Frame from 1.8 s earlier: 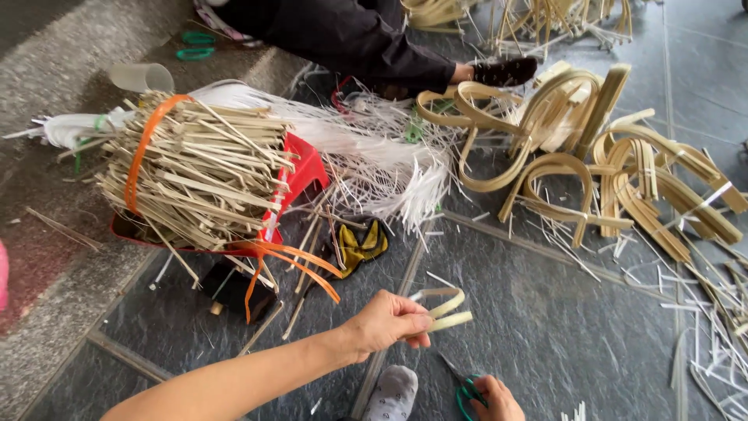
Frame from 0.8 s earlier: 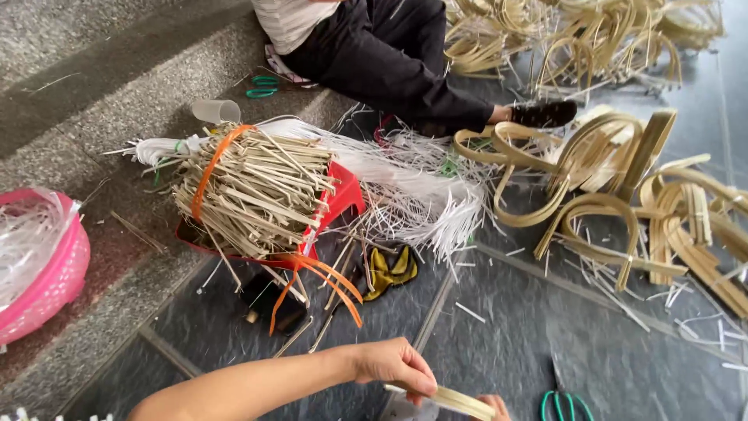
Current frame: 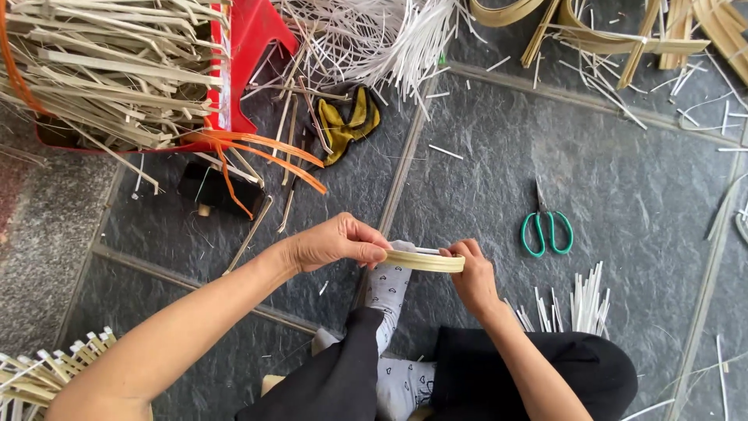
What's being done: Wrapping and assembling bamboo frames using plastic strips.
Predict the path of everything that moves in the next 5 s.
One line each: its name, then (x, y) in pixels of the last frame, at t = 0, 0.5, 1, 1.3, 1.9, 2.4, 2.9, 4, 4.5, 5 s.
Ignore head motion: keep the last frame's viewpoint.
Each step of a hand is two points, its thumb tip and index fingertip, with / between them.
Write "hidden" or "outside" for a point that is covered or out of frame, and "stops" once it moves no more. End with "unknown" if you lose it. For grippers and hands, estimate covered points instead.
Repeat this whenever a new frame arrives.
curved bamboo frame: (421, 257) (424, 265) (425, 268) (423, 263) (424, 260) (425, 270) (424, 277) (427, 266) (427, 264) (358, 161)
curved bamboo frame: (421, 265) (424, 273) (423, 281) (417, 285) (420, 277) (424, 278) (423, 285) (427, 274) (429, 273) (442, 213)
left hand: (380, 256)/(390, 255) (382, 263)/(392, 263) (381, 262)/(391, 263) (380, 260)/(390, 261) (379, 254)/(389, 255) (384, 265)/(394, 269) (383, 268)/(391, 272) (388, 259)/(400, 258) (398, 259)/(409, 265) (363, 172)/(378, 172)
right hand: (443, 253)/(450, 252) (449, 251)/(451, 249) (447, 257)/(450, 245) (449, 254)/(452, 243) (449, 263)/(449, 246) (448, 257)/(451, 255) (444, 263)/(453, 262) (449, 261)/(456, 246) (451, 271)/(460, 242) (459, 260)/(464, 250)

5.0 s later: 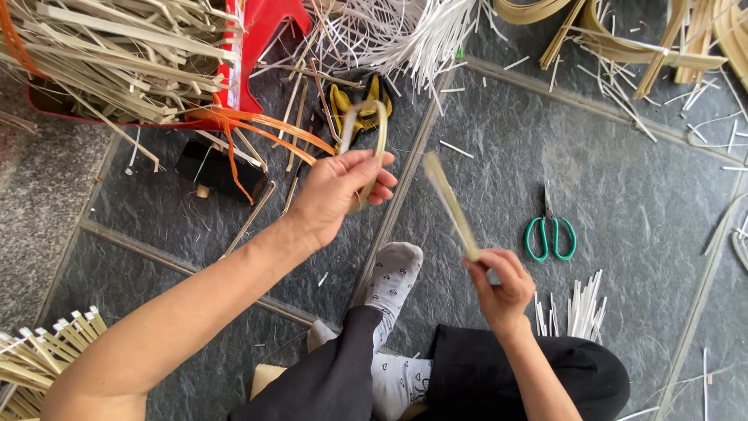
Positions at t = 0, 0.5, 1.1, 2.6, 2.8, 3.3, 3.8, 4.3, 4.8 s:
curved bamboo frame: (374, 152) (432, 173) (428, 248) (410, 264) (407, 263) (403, 262) (404, 264) (419, 268) (423, 270)
curved bamboo frame: (453, 210) (443, 180) (428, 257) (410, 272) (406, 271) (402, 270) (403, 272) (419, 276) (423, 276)
left hand: (378, 164)/(393, 165) (430, 195)/(448, 200) (408, 248)/(410, 260) (364, 270)/(373, 259) (353, 247)/(361, 246) (342, 234)/(341, 238) (337, 246)/(348, 234) (410, 266)/(418, 277) (412, 269)/(420, 277)
right hand: (467, 259)/(474, 250) (459, 247)/(474, 227) (449, 253)/(453, 245) (429, 279)/(437, 255) (429, 279)/(437, 255) (429, 279)/(437, 256) (429, 282)/(435, 259) (430, 284)/(435, 259) (436, 291)/(438, 259)

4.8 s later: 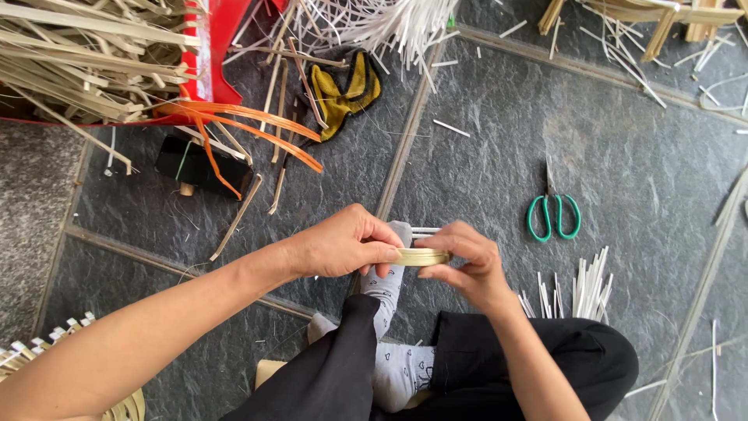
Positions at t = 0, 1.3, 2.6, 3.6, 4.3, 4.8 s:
long white plastic strip: hidden hidden hidden (485, 264) (425, 340) (400, 308)
left hand: (397, 255)/(407, 262) (396, 249)/(404, 252) (399, 244)/(407, 250) (403, 242)/(415, 238) (401, 242)/(410, 243) (408, 247)/(414, 245)
right hand: (424, 275)/(424, 242) (568, 283)/(576, 281) unknown

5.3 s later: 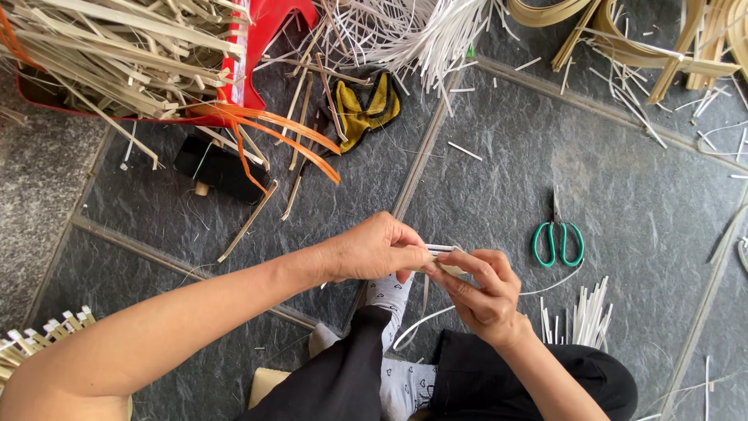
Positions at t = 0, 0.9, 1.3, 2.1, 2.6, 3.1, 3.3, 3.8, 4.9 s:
long white plastic strip: (411, 331) (414, 325) (445, 370) (481, 283) (423, 226) (424, 219) (470, 288) (481, 266) (468, 300)
left hand: (428, 262)/(428, 272) (423, 271)/(416, 284) (423, 273)/(420, 282) (427, 279)/(430, 267) (418, 266)/(420, 268) (420, 266)/(418, 273) (421, 271)/(422, 277) (422, 271)/(421, 263) (419, 270)/(417, 280)
right hand: (441, 281)/(427, 266) (446, 282)/(454, 265) (424, 303)/(429, 299) (433, 246)/(433, 252) (715, 73)/(713, 54) (416, 289)/(428, 287) (435, 257)/(444, 250) (431, 239)/(433, 242) (430, 257)/(442, 251)

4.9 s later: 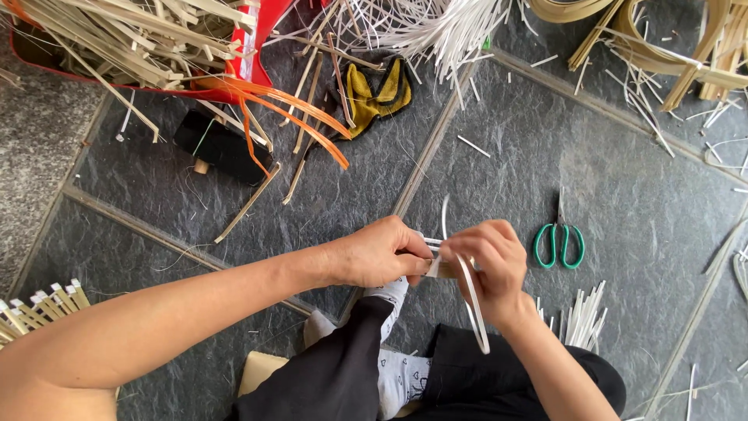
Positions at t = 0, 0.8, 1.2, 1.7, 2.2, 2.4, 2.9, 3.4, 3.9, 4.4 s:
long white plastic strip: (475, 304) (503, 191) (441, 215) (443, 279) (443, 240) (457, 185) (450, 332) (423, 253) (435, 196) (464, 329)
left hand: (425, 270)/(422, 280) (429, 260)/(421, 267) (434, 257)/(419, 265) (422, 273)/(426, 270) (425, 258)/(424, 261) (423, 259)/(419, 264) (428, 260)/(424, 265) (426, 273)/(430, 258) (429, 263)/(417, 268) (431, 263)/(418, 267)
right hand: (438, 258)/(450, 253) (536, 165)/(534, 181) (411, 289)/(417, 284) (435, 239)/(440, 239) (444, 217)/(442, 227) (477, 209)/(486, 220) (425, 277)/(435, 271) (442, 238)/(439, 244) (475, 212)/(474, 217) (432, 283)/(443, 284)

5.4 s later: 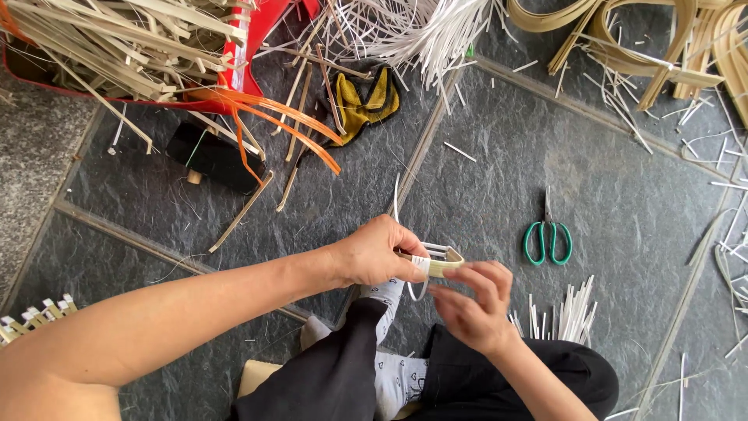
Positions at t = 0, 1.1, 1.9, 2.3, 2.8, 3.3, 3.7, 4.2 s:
curved bamboo frame: (423, 264) (423, 266) (407, 260) (421, 269) stops
curved bamboo frame: (423, 272) (424, 274) (406, 267) (422, 277) stops
long white plastic strip: (409, 281) (447, 291) (374, 291) (459, 214) (480, 212) (465, 250) (455, 247) (468, 249)
left hand: (421, 279)/(427, 270) (410, 281)/(414, 253) (408, 277)/(421, 260) stops
right hand: (440, 285)/(442, 282) (423, 245)/(419, 247) (400, 287)/(405, 283) (468, 201)/(472, 202) (513, 185)/(510, 176) (438, 245)/(430, 231) (431, 246)/(431, 232) (434, 263)/(429, 252)

